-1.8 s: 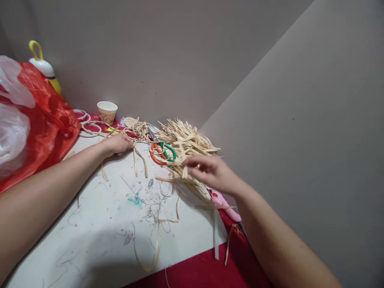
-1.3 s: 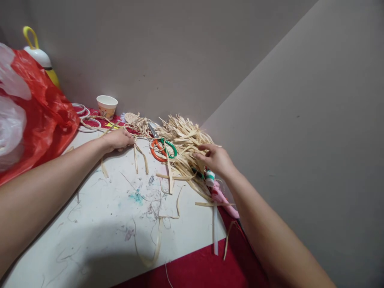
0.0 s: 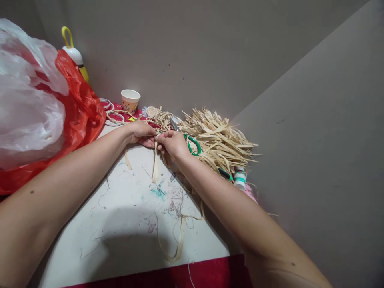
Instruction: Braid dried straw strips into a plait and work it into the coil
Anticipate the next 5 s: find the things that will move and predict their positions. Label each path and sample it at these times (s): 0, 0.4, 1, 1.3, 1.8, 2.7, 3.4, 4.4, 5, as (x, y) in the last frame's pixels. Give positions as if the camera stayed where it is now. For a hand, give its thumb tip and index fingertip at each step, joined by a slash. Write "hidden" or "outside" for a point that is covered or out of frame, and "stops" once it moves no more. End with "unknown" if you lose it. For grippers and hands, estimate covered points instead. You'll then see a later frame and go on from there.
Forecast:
right hand: (156, 138)/(159, 139) (162, 136)/(165, 133) (160, 141)/(164, 141) (161, 140)/(164, 139) (157, 139)/(160, 139) (157, 137)/(159, 140) (156, 137)/(163, 141) (157, 135)/(162, 136) (160, 135)/(162, 136)

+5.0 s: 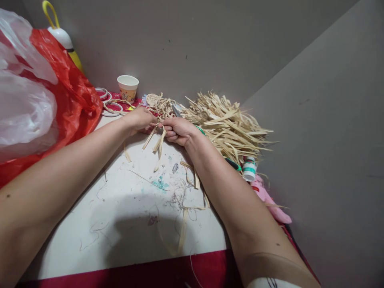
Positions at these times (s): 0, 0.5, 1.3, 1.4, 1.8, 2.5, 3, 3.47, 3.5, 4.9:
left hand: (158, 122)/(158, 123) (158, 125)/(157, 127) (160, 128)/(156, 128) (160, 129)/(156, 128) (161, 130)/(156, 128) (160, 127)/(154, 124) (159, 124)/(157, 125) (159, 126)/(154, 125) (159, 126)/(154, 126) (162, 139)/(163, 137)
right hand: (159, 124)/(161, 125) (160, 127)/(161, 128) (162, 130)/(162, 134) (163, 130)/(163, 134) (164, 127)/(166, 131) (158, 132)/(158, 138) (159, 120)/(159, 127) (158, 130)/(159, 131) (158, 129)/(159, 131) (157, 127)/(166, 127)

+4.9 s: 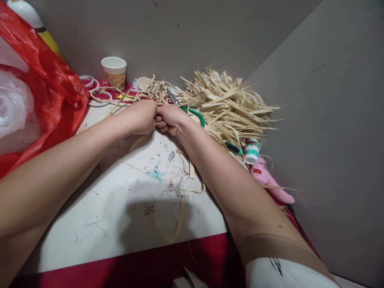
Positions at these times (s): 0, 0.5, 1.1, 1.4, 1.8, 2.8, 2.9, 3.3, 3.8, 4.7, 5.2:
left hand: (154, 127)/(154, 125) (153, 115)/(154, 115) (148, 118)/(148, 119) (152, 117)/(149, 120) (152, 116)/(151, 120) (151, 114)/(148, 113) (151, 114)/(148, 113) stops
right hand: (149, 114)/(158, 113) (152, 114)/(155, 115) (151, 117)/(152, 119) (154, 117)/(153, 120) (154, 117)/(159, 118) (152, 111)/(152, 118) (155, 109)/(154, 116) (158, 112)/(154, 103) (150, 113)/(155, 111) (147, 114)/(156, 111) (150, 114)/(155, 112)

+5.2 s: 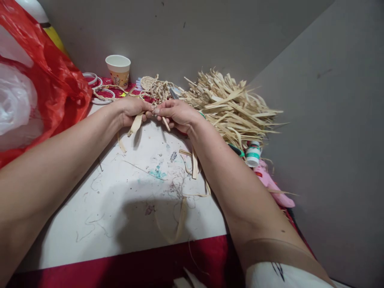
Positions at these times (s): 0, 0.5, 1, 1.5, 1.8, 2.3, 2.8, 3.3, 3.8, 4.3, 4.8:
flat dried straw strip: (194, 165) (194, 165) (194, 165) (194, 165) (194, 165) (194, 165) (192, 156) (211, 166) stops
right hand: (154, 113)/(158, 112) (154, 114)/(157, 114) (155, 110)/(159, 115) (154, 110)/(160, 116) (154, 113)/(159, 118) (173, 121)/(175, 118) (194, 135)/(205, 144) (218, 136)/(222, 143) (244, 85)/(238, 90) (252, 93)/(256, 83) (262, 96)/(256, 97)

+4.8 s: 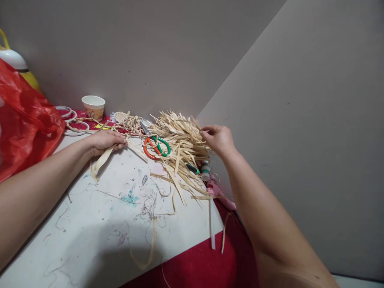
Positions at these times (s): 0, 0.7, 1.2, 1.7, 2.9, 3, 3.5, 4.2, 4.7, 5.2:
thin dried straw strip: (199, 136) (200, 146) (197, 150) (190, 151) (149, 165) (150, 166) (145, 165) (148, 161) (135, 166) (128, 168)
right hand: (201, 133)/(199, 133) (196, 139)/(198, 136) (196, 147)/(200, 145) (188, 142)/(189, 146) (133, 152)/(136, 160) (135, 149)/(139, 158) (126, 148)/(130, 152) (127, 143)/(129, 150) stops

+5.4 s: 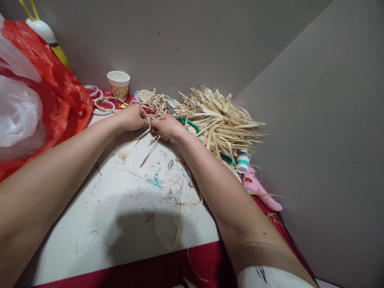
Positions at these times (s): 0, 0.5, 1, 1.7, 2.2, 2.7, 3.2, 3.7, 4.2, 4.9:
braided straw plait: (149, 121) (157, 120) (165, 125) (156, 121) (154, 124) (154, 122) (155, 121) (156, 121) (155, 118) (147, 116)
thin dried straw strip: (151, 150) (160, 148) (161, 147) (162, 146) (159, 152) (159, 152) (158, 151) (161, 149) (158, 147) (141, 142)
left hand: (147, 127)/(145, 129) (157, 128)/(158, 130) (163, 139)/(163, 138) (157, 122)/(156, 123) (152, 128)/(151, 130) (155, 127)/(152, 128) (152, 124)/(150, 128) (156, 121)/(152, 126) (154, 120)/(155, 126) (153, 115)/(146, 114)
right hand: (149, 124)/(155, 129) (152, 121)/(160, 121) unknown

